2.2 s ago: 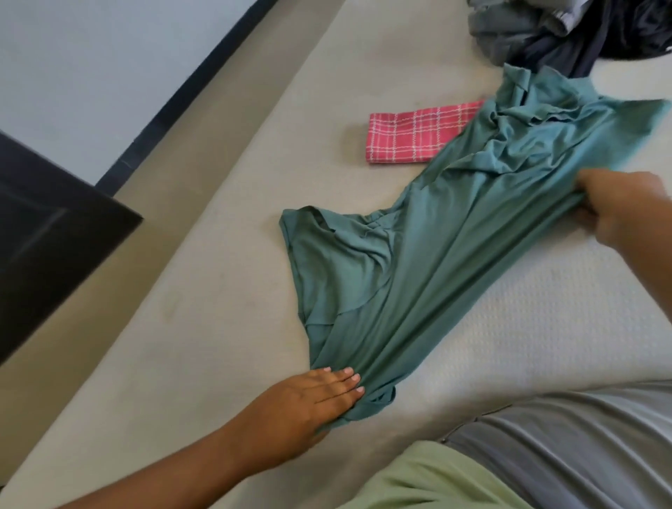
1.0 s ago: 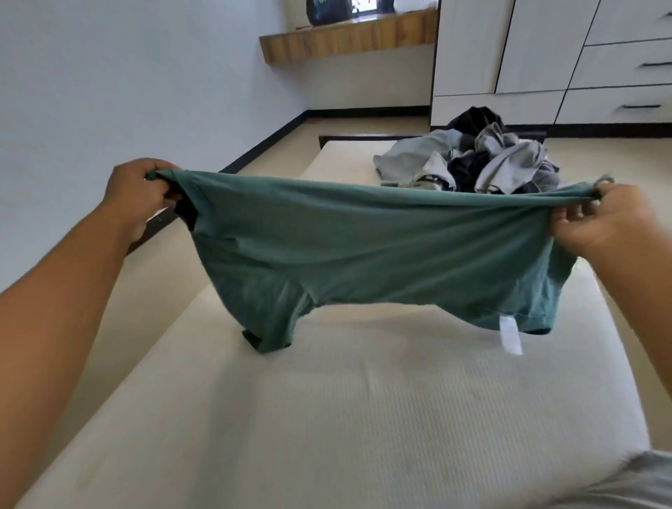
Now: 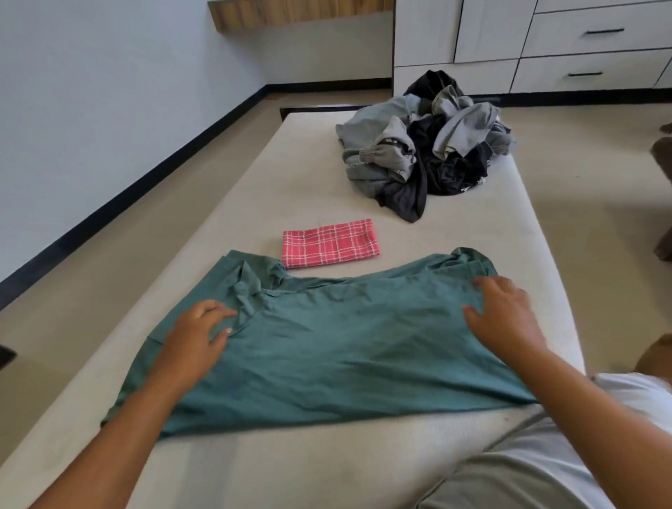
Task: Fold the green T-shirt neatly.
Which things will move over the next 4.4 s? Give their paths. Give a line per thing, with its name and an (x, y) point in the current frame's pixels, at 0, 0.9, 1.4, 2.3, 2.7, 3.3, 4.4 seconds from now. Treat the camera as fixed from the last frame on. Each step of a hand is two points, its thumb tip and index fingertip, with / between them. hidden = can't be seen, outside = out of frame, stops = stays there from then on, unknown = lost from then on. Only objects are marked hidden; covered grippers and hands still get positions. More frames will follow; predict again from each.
green T-shirt: (352, 346) (357, 338) (353, 344) (354, 346) (343, 338) (343, 346) (337, 355)
left hand: (221, 338)/(229, 319) (233, 257)/(242, 257) (256, 273)/(266, 261) (262, 266)/(274, 253) (230, 288)/(237, 279) (202, 333)/(203, 326) (216, 338)/(213, 324)
right hand: (467, 308)/(476, 281) (460, 247)/(457, 253) (396, 290)/(396, 257) (380, 308)/(384, 265) (379, 307)/(388, 260) (406, 305)/(410, 289) (424, 325)/(453, 331)

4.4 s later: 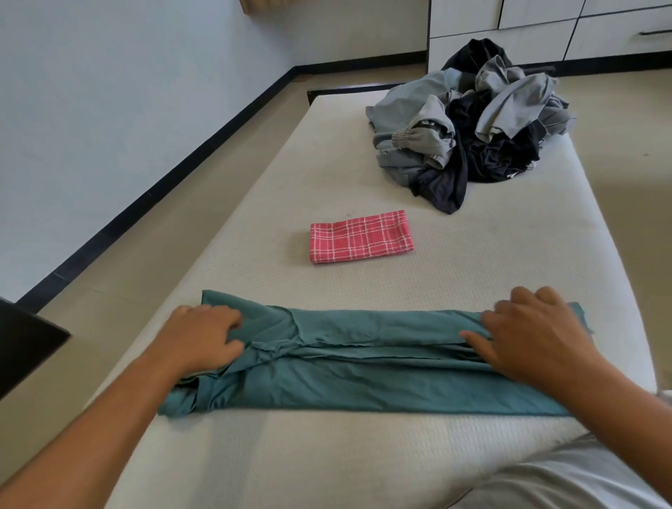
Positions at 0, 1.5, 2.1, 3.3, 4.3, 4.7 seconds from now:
green T-shirt: (368, 360) (300, 356) (254, 359) (315, 365) (425, 368) (422, 361)
left hand: (243, 337)/(240, 322) (359, 294)/(375, 290) (174, 359)/(153, 360) (328, 327)/(322, 316) (422, 331)/(410, 299) (443, 318)/(418, 331)
right hand: (465, 334)/(498, 339) (376, 280)/(363, 270) (304, 401)/(301, 349) (401, 322)/(397, 329) (474, 347)/(483, 358) (446, 361)/(448, 351)

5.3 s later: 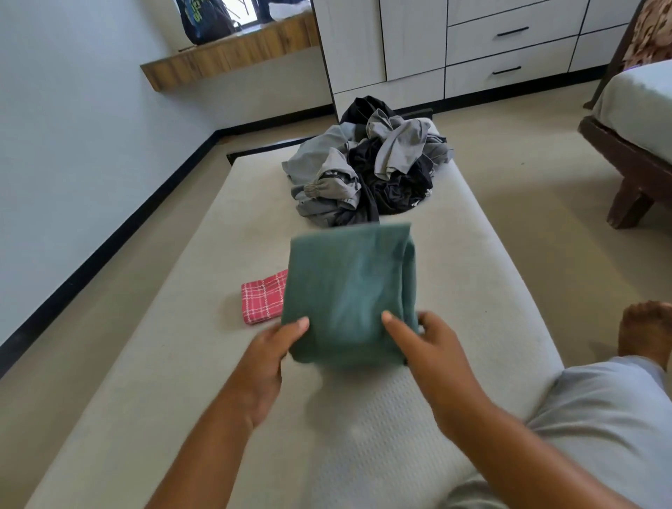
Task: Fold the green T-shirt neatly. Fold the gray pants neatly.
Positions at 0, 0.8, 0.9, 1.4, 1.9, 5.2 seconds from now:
green T-shirt: (350, 294) (354, 384) (344, 375) (298, 326) (287, 325) (287, 325)
gray drawstring pants: (400, 144) (400, 144) (400, 144) (400, 144) (400, 144) (415, 314)
left hand: (320, 336)/(325, 336) (348, 362)/(333, 365) (339, 354)/(328, 356) (281, 325)/(260, 336) (395, 283)/(388, 249) unknown
right hand: (385, 330)/(389, 332) (375, 378)/(386, 368) (369, 365)/(378, 354) (337, 338)/(353, 305) (408, 288)/(415, 250) (451, 345)/(441, 335)

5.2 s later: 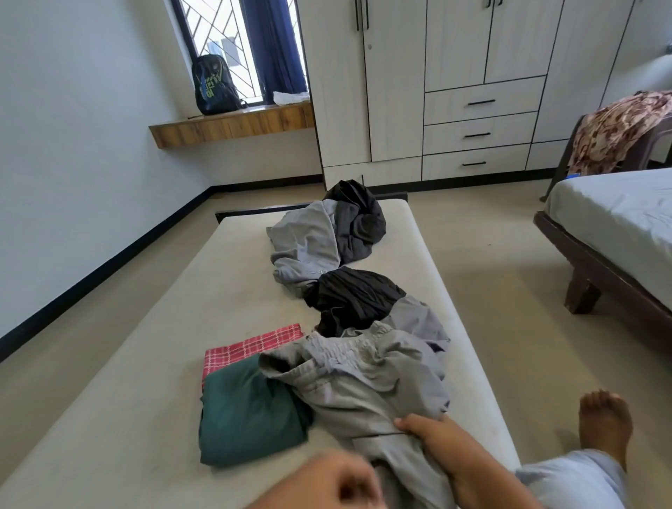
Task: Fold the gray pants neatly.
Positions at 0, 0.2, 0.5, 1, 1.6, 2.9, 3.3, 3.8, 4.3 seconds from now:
gray drawstring pants: (378, 394) (405, 412) (427, 436) (383, 447) (399, 329) (469, 232) (529, 199) (515, 109) (595, 12)
right hand: (403, 436)/(396, 423) (441, 499)/(419, 452) (454, 481)/(462, 439) (430, 405)/(404, 345) (463, 161)/(455, 147) outside outside outside unknown

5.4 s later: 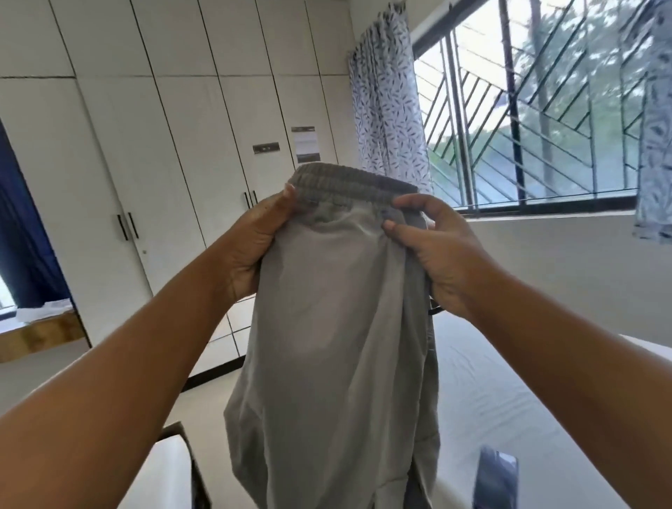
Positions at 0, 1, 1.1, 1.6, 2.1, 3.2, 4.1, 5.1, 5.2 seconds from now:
gray drawstring pants: (341, 352) outside outside hidden hidden hidden hidden hidden hidden
left hand: (297, 186)/(313, 197) outside outside unknown
right hand: (377, 218)/(389, 198) outside outside unknown

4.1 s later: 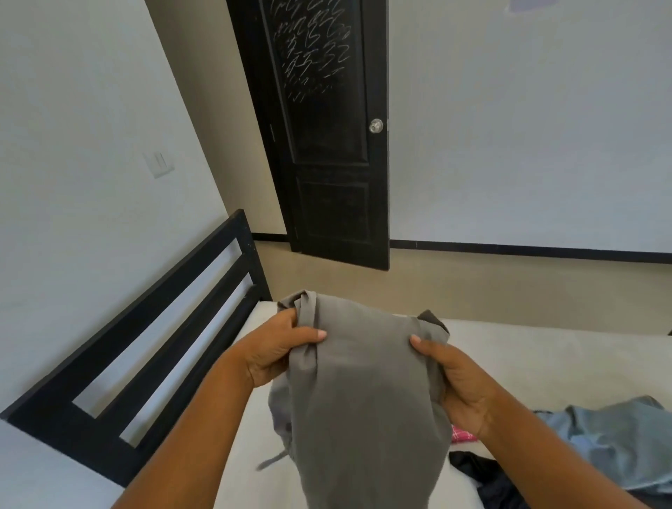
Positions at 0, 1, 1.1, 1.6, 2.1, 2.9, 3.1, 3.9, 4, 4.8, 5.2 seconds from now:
gray drawstring pants: (365, 394) (322, 398) (318, 401) (307, 394) (308, 369) (309, 351) (299, 314) (332, 450) (330, 431) (328, 427) (329, 425)
left hand: (337, 334)/(328, 313) (274, 348)/(268, 321) (272, 344)/(267, 320) (267, 334)/(259, 327) (274, 331)/(270, 326) (275, 297)/(271, 296) (271, 306)/(268, 307) outside (316, 484)/(313, 475) (317, 430)/(308, 413) (320, 466)/(312, 448)
right hand: (407, 344)/(391, 343) (356, 316)/(360, 316) (352, 320)/(365, 319) (339, 327)/(338, 318) (341, 312)/(341, 311) (331, 287)/(331, 288) (333, 299)/(330, 295) (376, 504)/(372, 504) (367, 464)/(365, 462) (331, 430)/(333, 408) (352, 468)/(353, 437)

